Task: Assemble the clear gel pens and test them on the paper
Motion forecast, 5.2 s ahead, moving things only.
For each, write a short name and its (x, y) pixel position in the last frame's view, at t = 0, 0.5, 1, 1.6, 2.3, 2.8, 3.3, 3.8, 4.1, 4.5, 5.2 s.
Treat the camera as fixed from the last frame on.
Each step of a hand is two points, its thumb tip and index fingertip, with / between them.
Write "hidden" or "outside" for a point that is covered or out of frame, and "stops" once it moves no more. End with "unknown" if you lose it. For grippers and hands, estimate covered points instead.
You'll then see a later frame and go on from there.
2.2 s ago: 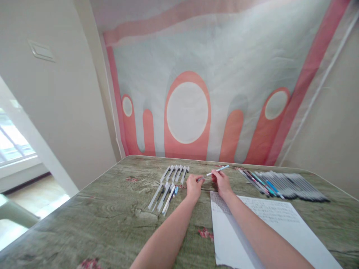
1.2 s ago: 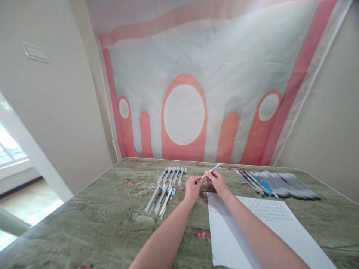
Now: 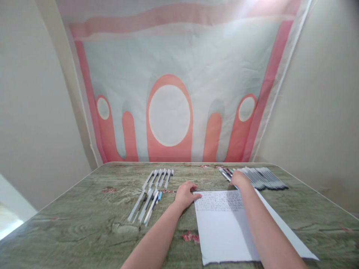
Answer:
clear gel pen barrel: (167, 179) (167, 179) (167, 179) (167, 179) (167, 179) (168, 174) (168, 175) (173, 180) (188, 178) (186, 176) (174, 176)
thin ink refill: hidden hidden hidden (224, 169) (207, 168) (206, 170) hidden hidden hidden (197, 175) (188, 181)
left hand: (201, 197)/(197, 190) (200, 196)/(198, 190) (200, 197)/(198, 191) (205, 202)/(204, 198) (203, 201)/(201, 195) (168, 181)/(168, 178) (171, 191)/(171, 186) (174, 188)/(174, 186) (188, 186)/(188, 183) (189, 180)/(188, 179) (177, 175)/(175, 176)
right hand: (233, 184)/(233, 179) (229, 178)/(232, 177) (228, 179)/(232, 178) (225, 167)/(226, 171) (204, 167)/(204, 172) (203, 169)/(204, 174) (203, 170)/(204, 175) (201, 170)/(202, 175) (194, 174)/(191, 177) (195, 174)/(194, 176) (191, 183)/(192, 186)

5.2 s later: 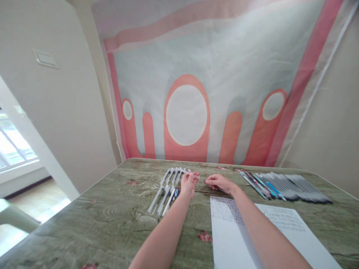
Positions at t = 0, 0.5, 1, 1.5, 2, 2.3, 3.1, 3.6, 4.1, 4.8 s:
clear gel pen barrel: (190, 174) (195, 177) (201, 177) (200, 179) (201, 179) (200, 179) (205, 181) stops
small black pen end plug: (191, 175) (191, 175) (191, 175) (191, 175) (191, 175) (213, 170) (218, 185) stops
left hand: (193, 173)/(191, 174) (199, 175)/(199, 178) (202, 175)/(205, 178) (202, 177)/(206, 180) (201, 178)/(205, 179) (202, 177)/(205, 179) (209, 180)/(209, 182) stops
right hand: (208, 183)/(208, 185) (206, 179)/(210, 177) (213, 160)/(212, 170) (199, 174)/(200, 174) (194, 177)/(195, 177) (214, 171)/(215, 173) (220, 188)/(219, 187) (220, 188)/(219, 186) (222, 185)/(220, 191) (222, 185)/(221, 191)

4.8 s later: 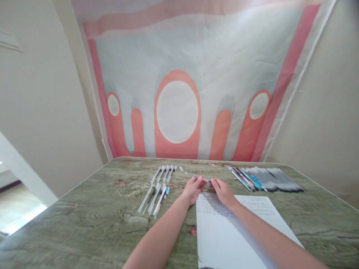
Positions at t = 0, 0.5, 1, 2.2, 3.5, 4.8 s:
clear gel pen barrel: (197, 177) (196, 177) (197, 177) (206, 181) (250, 200) (250, 201)
sheet of paper with handwriting: (241, 227) (241, 227) (241, 227) (241, 227) (233, 217) (232, 217)
small black pen end plug: (210, 181) (210, 181) (210, 180) (219, 189) (266, 197) (265, 197)
left hand: (202, 178)/(202, 178) (201, 178)/(202, 178) (202, 178)/(202, 178) (210, 182)/(214, 182) (217, 218)/(221, 197) (217, 220)/(220, 199)
right hand: (213, 181)/(211, 187) (213, 182)/(211, 183) (213, 182)/(211, 186) (211, 184)/(207, 173) (240, 200)/(243, 205) (240, 201)/(244, 206)

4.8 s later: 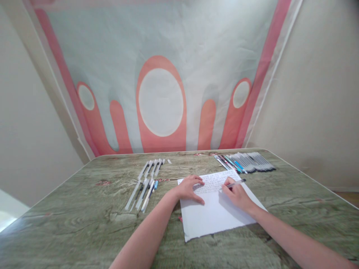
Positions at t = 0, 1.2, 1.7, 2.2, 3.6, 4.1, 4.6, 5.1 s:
clear gel pen barrel: (232, 185) (210, 166) (208, 164) (208, 164) (207, 164) stops
sheet of paper with handwriting: (217, 202) (222, 208) stops
clear pen cap: (169, 161) (169, 161) hidden hidden hidden hidden hidden (185, 169)
small black pen end plug: (244, 180) hidden hidden hidden (216, 163) hidden hidden hidden
left hand: (203, 206)/(206, 186) (209, 215)/(212, 193) (170, 165)/(176, 161) (170, 167)/(173, 167) (178, 174)/(181, 172) (181, 175)/(181, 175) (183, 176)/(182, 177) (186, 169)/(184, 170)
right hand: (224, 186)/(227, 190) (205, 161)/(204, 164) (205, 160)/(202, 163) (205, 160)/(201, 163) (204, 161)/(201, 164) (204, 161)/(200, 163) (204, 161)/(200, 164) (200, 165)/(198, 164)

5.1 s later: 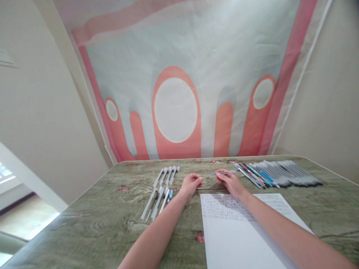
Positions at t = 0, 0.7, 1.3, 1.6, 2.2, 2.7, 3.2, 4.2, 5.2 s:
clear gel pen barrel: (224, 173) (221, 176) (221, 177) (221, 177) (220, 177) (226, 170) (222, 175) (217, 179) (217, 177)
clear pen cap: (202, 179) (204, 179) (205, 180) (205, 180) (204, 179) (195, 181) (195, 182) (202, 181) (203, 179)
left hand: (203, 179)/(200, 179) (203, 178)/(201, 177) (203, 178)/(201, 177) (203, 178)/(201, 177) (203, 179)/(201, 178) (190, 175)/(190, 172) (196, 182)/(193, 181) (202, 183)/(202, 182) (203, 180)/(204, 179)
right hand: (219, 175)/(216, 174) (216, 176)/(212, 177) (216, 177)/(212, 177) (216, 177)/(212, 177) (215, 179)/(209, 178) (225, 168)/(218, 168) (221, 174)/(217, 174) (219, 177)/(216, 179) (221, 174)/(216, 177)

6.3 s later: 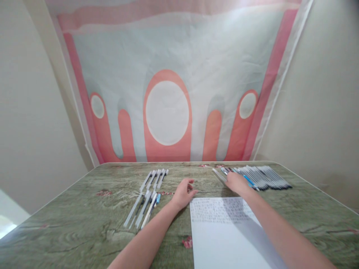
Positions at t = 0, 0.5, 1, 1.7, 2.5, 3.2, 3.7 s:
white gel pen barrel: (149, 210) (149, 210) (149, 212) (150, 214) (170, 201) (173, 198) (178, 193)
blue pen cap: (158, 198) (158, 198) (158, 198) (159, 201) (180, 197) stops
left hand: (196, 191)/(194, 182) (197, 195)/(196, 189) (166, 189)/(168, 188) (155, 208)/(157, 206) (177, 195)/(178, 195) (175, 196)/(174, 190) (181, 192)/(182, 188)
right hand: (228, 181)/(228, 182) (230, 181)/(232, 181) (197, 184)/(200, 185) (191, 186)/(194, 188) (182, 199)/(180, 194) (184, 191)/(186, 194) (187, 186)/(184, 186)

